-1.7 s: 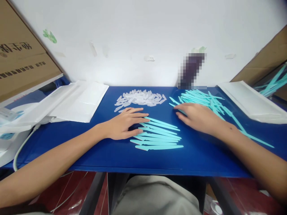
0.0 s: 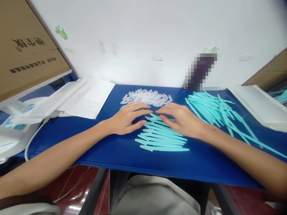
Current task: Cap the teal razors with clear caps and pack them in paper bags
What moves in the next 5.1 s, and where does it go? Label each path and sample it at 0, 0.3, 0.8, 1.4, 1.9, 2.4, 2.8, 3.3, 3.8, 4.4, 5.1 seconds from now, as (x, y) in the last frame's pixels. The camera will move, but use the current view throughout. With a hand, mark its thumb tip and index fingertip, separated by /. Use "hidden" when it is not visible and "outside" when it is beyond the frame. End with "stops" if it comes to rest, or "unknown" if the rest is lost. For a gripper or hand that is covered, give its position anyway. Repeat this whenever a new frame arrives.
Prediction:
teal razor: (161, 116) (161, 118) (166, 114) (161, 114) hidden hidden hidden hidden hidden (157, 116) (168, 110)
teal razor: (156, 118) (164, 121) stops
clear razor cap: hidden hidden hidden hidden hidden hidden hidden (129, 108) (129, 108) (134, 109) (139, 110)
left hand: (146, 123)/(154, 114) (148, 130)/(157, 115) (146, 128)/(154, 111) (146, 134)/(157, 114) (147, 135)/(158, 118) (145, 152)/(158, 117) unknown
right hand: (161, 116)/(156, 115) (168, 119)/(170, 122) (171, 114)/(174, 119) (164, 121)/(159, 120) (156, 139)/(149, 123) (157, 135)/(149, 119) (157, 131)/(150, 117) (160, 123)/(154, 114) (161, 121)/(156, 112) (159, 126)/(156, 122) (176, 115)/(166, 114)

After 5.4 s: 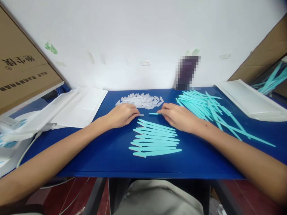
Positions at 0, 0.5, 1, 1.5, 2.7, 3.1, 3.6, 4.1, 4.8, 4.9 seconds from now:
teal razor: (159, 113) (153, 115) stops
teal razor: (156, 124) (156, 124) (156, 124) (156, 122) (157, 116) (157, 118) (159, 117) (152, 119) (155, 119) (155, 119)
clear razor cap: (140, 115) (148, 115) stops
clear razor cap: hidden hidden hidden (123, 118) (137, 115) (141, 120) (141, 119) (144, 119) (150, 119) (150, 119)
left hand: (138, 114)/(138, 116) (145, 114)/(145, 117) (120, 111)/(121, 111) (123, 120)/(127, 121) (134, 116)/(136, 114) (139, 120)/(138, 120) (139, 119)/(136, 121) (142, 119)/(140, 120) (133, 111)/(137, 104) (134, 112)/(137, 105)
right hand: (163, 115)/(157, 115) (161, 116)/(153, 116) (158, 120)/(160, 122) (163, 124)/(161, 124) (163, 116)/(158, 115) (161, 119)/(157, 119) (163, 118)/(159, 117) (156, 119)/(155, 121) (157, 127)/(157, 128) (158, 126)/(157, 128)

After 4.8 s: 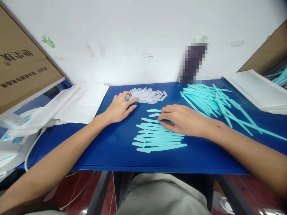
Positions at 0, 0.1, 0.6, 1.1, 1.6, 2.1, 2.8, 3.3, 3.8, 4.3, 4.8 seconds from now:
teal razor: (157, 122) (157, 122) (158, 119) (158, 121) (161, 117) (164, 117) (163, 112) (157, 117) (161, 116) stops
teal razor: (159, 126) (159, 126) (159, 126) (159, 126) (159, 126) (159, 126) (159, 126) (159, 126) (160, 126) (164, 121) (162, 119)
clear razor cap: hidden hidden (139, 110) (140, 116) (142, 116) (144, 118) (145, 116) (149, 118) (153, 117) stops
clear razor cap: hidden hidden (145, 106) (145, 106) (145, 106) (145, 106) (145, 106) (145, 106) (141, 109) (139, 116) (145, 120)
left hand: (136, 106)/(139, 99) (136, 106)/(139, 99) (137, 111)/(137, 113) (138, 115)/(139, 117) (139, 116)/(142, 116) (142, 118)/(145, 117) (143, 117)/(142, 119) (147, 118)/(146, 120) (140, 114)/(141, 113) (137, 116)/(141, 117) (146, 121)/(144, 121)
right hand: (161, 122)/(160, 123) (161, 121)/(160, 123) (164, 118)/(163, 119) (163, 120)/(163, 122) (165, 118)/(166, 119) (166, 118)/(166, 116) (167, 114)/(167, 116) (162, 118)/(161, 121) (164, 125)/(166, 126) (172, 121)/(173, 125) (169, 119)/(166, 121)

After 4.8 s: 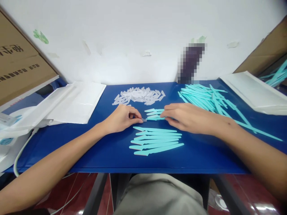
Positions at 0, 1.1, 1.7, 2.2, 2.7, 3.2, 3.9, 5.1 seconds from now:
teal razor: (155, 130) (155, 130) (157, 127) (163, 121) (163, 120) (163, 119) (160, 123) (161, 114)
teal razor: (159, 134) (159, 134) (159, 134) (159, 134) (159, 134) (159, 134) (159, 134) (160, 125)
clear razor cap: (143, 120) (152, 120) stops
clear razor cap: hidden hidden (134, 114) (140, 117) (144, 121) (144, 121) (149, 123) (157, 114)
left hand: (144, 121)/(142, 121) (136, 113)/(134, 113) (129, 113)/(133, 115) (140, 118)/(141, 119) (143, 122)/(144, 123) (142, 122)/(144, 123) (148, 124)/(148, 125) (136, 117)/(140, 117)
right hand: (168, 119)/(164, 121) (169, 118)/(166, 121) (165, 127)/(166, 131) (177, 124)/(176, 126) (176, 120)/(168, 122) (174, 119)/(172, 124) (170, 122)/(164, 127) (170, 125)/(169, 128)

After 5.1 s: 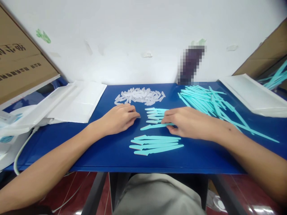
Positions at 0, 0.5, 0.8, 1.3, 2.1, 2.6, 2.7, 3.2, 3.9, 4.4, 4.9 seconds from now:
teal razor: (160, 109) (160, 109) (160, 109) (160, 109) (163, 103) (161, 103) (160, 103) (158, 104) (160, 104) stops
teal razor: (159, 125) (162, 120) (163, 119) (157, 122) (161, 118) stops
teal razor: (157, 137) (157, 137) (157, 137) (157, 137) (157, 137) (157, 137) (157, 137) (157, 137) (157, 137) (158, 127) (165, 121)
clear razor cap: (139, 117) (145, 121) (145, 121) (147, 123) (154, 118) stops
clear razor cap: hidden hidden hidden hidden hidden hidden hidden (139, 121) (140, 120) (138, 108) (146, 120)
left hand: (136, 118)/(139, 117) (142, 121)/(142, 122) (144, 122)/(143, 123) (147, 123)/(146, 124) (146, 118)/(154, 104) (138, 113)/(139, 112) (137, 113)/(139, 113) (141, 115)/(144, 105) (138, 120)/(141, 121) (141, 111)/(143, 111) (144, 120)/(143, 121)
right hand: (170, 126)/(168, 129) (172, 120)/(169, 123) (174, 118)/(169, 122) (168, 119)/(163, 122) (171, 101)/(162, 94) (157, 99)/(155, 102) (153, 99)/(151, 101) (164, 111)/(161, 104) (159, 124)/(158, 119) (165, 128)/(162, 131) (175, 122)/(175, 127)

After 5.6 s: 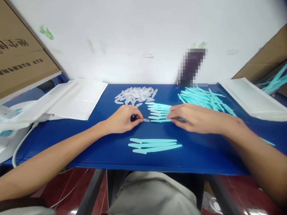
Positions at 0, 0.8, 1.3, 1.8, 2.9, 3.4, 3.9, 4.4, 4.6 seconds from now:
teal razor: (153, 141) (153, 141) (161, 133) (166, 126) (157, 125) stops
teal razor: (152, 145) (152, 145) (152, 145) (152, 145) (152, 144) (157, 135) (162, 131) (173, 136) (174, 137)
teal razor: (157, 149) (157, 149) (157, 149) (157, 149) (156, 147) (158, 136) (158, 135) (156, 139) (156, 139)
clear razor cap: (146, 120) (153, 119) stops
clear razor cap: (139, 105) (140, 112) (144, 118) (148, 125) (152, 124) stops
clear razor cap: hidden hidden hidden hidden hidden (136, 109) (139, 116) (142, 123) (145, 121)
clear razor cap: hidden hidden hidden hidden hidden (136, 113) (146, 116) stops
left hand: (144, 120)/(143, 122) (139, 114)/(139, 113) (137, 115)/(142, 114) (145, 125)/(147, 126) (144, 105)/(151, 101) (132, 112)/(137, 113) (136, 116)/(143, 117) (141, 125)/(145, 125) (141, 127)/(146, 127)
right hand: (174, 121)/(174, 126) (161, 134)/(161, 133) (171, 133)/(170, 135) (179, 129)/(174, 130) (161, 148)/(157, 148) (165, 137)/(163, 140) (173, 135)/(175, 139) (172, 133)/(179, 138) (173, 136)/(176, 139)

